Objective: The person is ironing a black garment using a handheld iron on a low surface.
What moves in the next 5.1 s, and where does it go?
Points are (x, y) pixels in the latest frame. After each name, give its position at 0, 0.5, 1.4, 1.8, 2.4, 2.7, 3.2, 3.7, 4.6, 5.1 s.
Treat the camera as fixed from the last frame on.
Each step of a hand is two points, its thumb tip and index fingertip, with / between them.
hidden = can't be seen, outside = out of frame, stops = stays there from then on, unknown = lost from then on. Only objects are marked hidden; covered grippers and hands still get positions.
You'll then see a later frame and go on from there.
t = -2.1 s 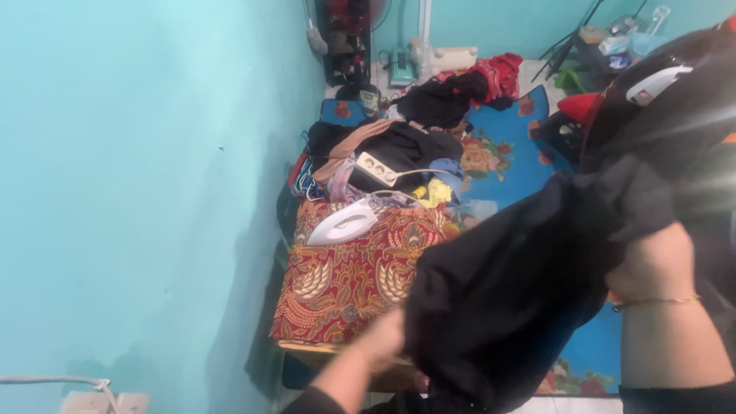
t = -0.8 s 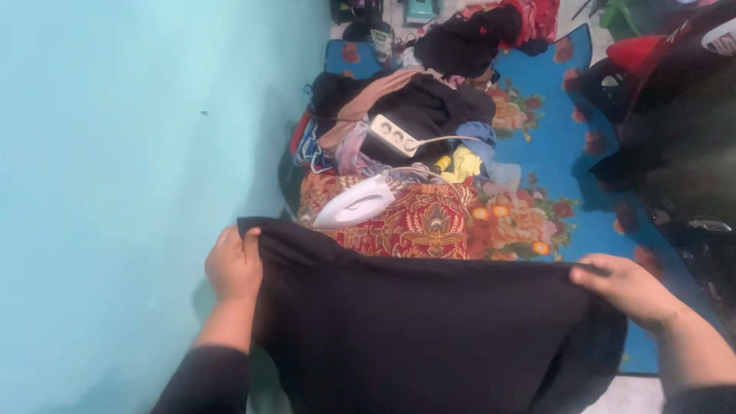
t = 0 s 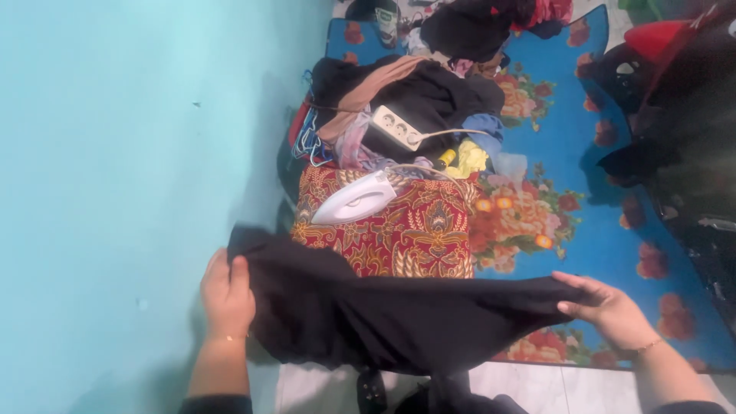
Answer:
black garment: (397, 322) (411, 386) (402, 275) (388, 284) (360, 303) (366, 295) (377, 302) (385, 309) (364, 298) (358, 268)
white clothes iron: (357, 200) (357, 200) (357, 200) (357, 189) (428, 254) (432, 264) (401, 267) (336, 276) (437, 282) (350, 317)
left hand: (244, 257)/(235, 249) (192, 352)/(204, 341) (310, 205)/(291, 196) (287, 317)/(282, 331) (233, 313)/(237, 317) (270, 287)/(260, 287) (295, 255)/(292, 261) (258, 329)/(278, 340) (265, 330)/(247, 328) (263, 325)/(269, 327)
right hand: (560, 302)/(550, 272) (627, 366)/(632, 365) (518, 200)/(530, 197) (358, 200)/(332, 176) (400, 244)/(410, 224) (394, 257)/(414, 242) (368, 255)/(387, 244) (306, 266)/(324, 253) (393, 272)/(416, 261) (313, 310)/(331, 291)

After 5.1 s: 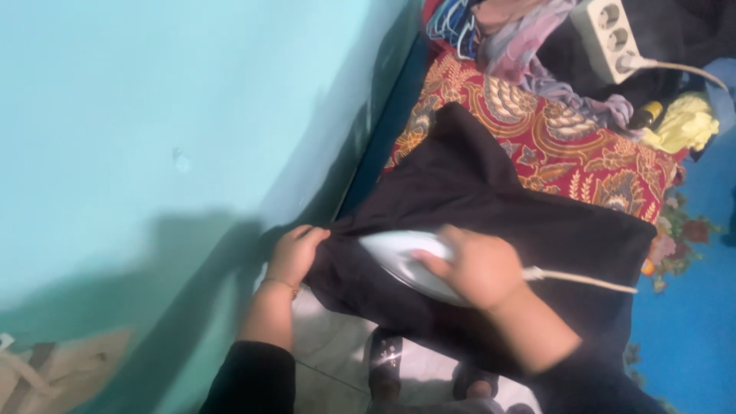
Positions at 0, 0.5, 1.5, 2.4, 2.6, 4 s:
black garment: (471, 219) (474, 214) (472, 246) (479, 259) (460, 257) outside
white clothes iron: (420, 263) (411, 261) (430, 306) (592, 158) (559, 122) (700, 180)
left hand: (323, 231)/(325, 234) (338, 207)/(336, 207) (345, 206)/(340, 209) (349, 180)/(312, 177) (312, 224)/(304, 234) (413, 199)/(380, 174)
right hand: (416, 257)/(443, 241) (404, 259)/(430, 241) (429, 309)/(454, 290) (588, 143)/(620, 137) (558, 95)/(590, 95) outside

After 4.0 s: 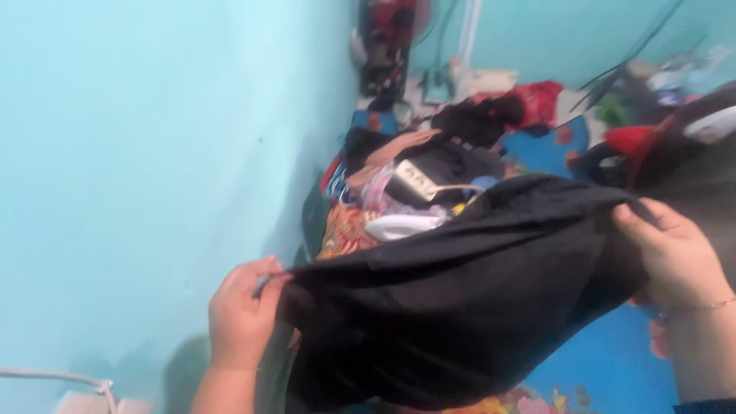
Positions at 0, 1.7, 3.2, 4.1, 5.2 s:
black garment: (460, 299) (547, 348) (395, 371) (413, 358) (422, 335)
white clothes iron: (405, 227) (405, 227) (405, 227) (405, 227) (452, 206)
left hand: (284, 273)/(272, 269) (380, 410)/(401, 406) (261, 373)/(217, 363) (270, 385)/(246, 366) (391, 297)/(365, 282)
right hand: (620, 210)/(607, 206) outside (461, 233)/(454, 226) (501, 307)/(505, 291) (482, 210)/(492, 209)

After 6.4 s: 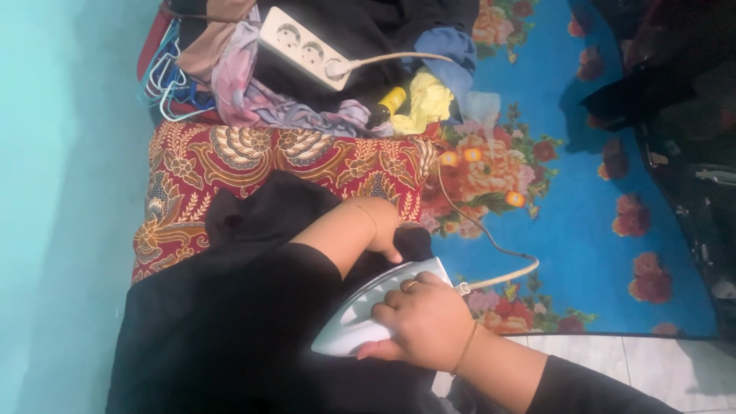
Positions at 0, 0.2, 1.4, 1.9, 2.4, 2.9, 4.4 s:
black garment: (287, 334) (290, 338) (304, 345) (310, 341) (300, 363) (300, 347) (304, 331)
white clothes iron: (379, 313) (380, 313) (322, 288) (283, 299) (198, 343) (331, 297) (445, 180)
left hand: (396, 262)/(381, 234) (388, 256)/(400, 236) (193, 272)/(183, 277) (143, 332)/(140, 331) (127, 348)/(128, 341) (110, 351)/(107, 348) (295, 231)/(293, 220)
right hand: (364, 358)/(389, 321) (363, 360)/(388, 322) (334, 290)/(351, 254) (293, 297)/(318, 266) (206, 336)/(243, 304) (335, 291)/(371, 267) (450, 166)/(487, 155)

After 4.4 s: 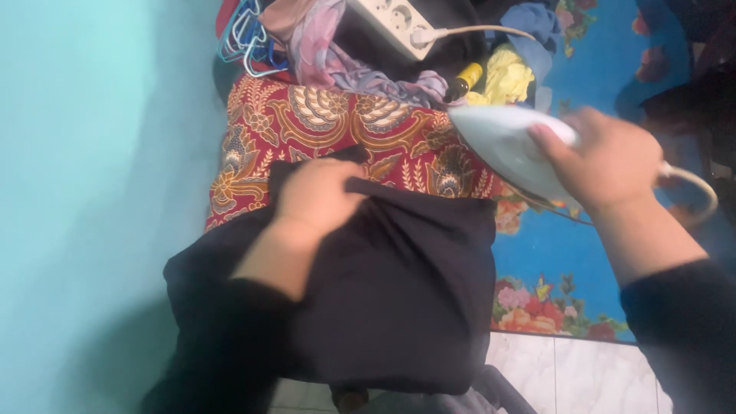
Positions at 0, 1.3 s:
black garment: (362, 287) (386, 347)
white clothes iron: (517, 149) (413, 158)
left hand: (360, 189)/(358, 179) (268, 305)/(270, 270)
right hand: (524, 136)/(561, 128) (556, 297)/(569, 288)

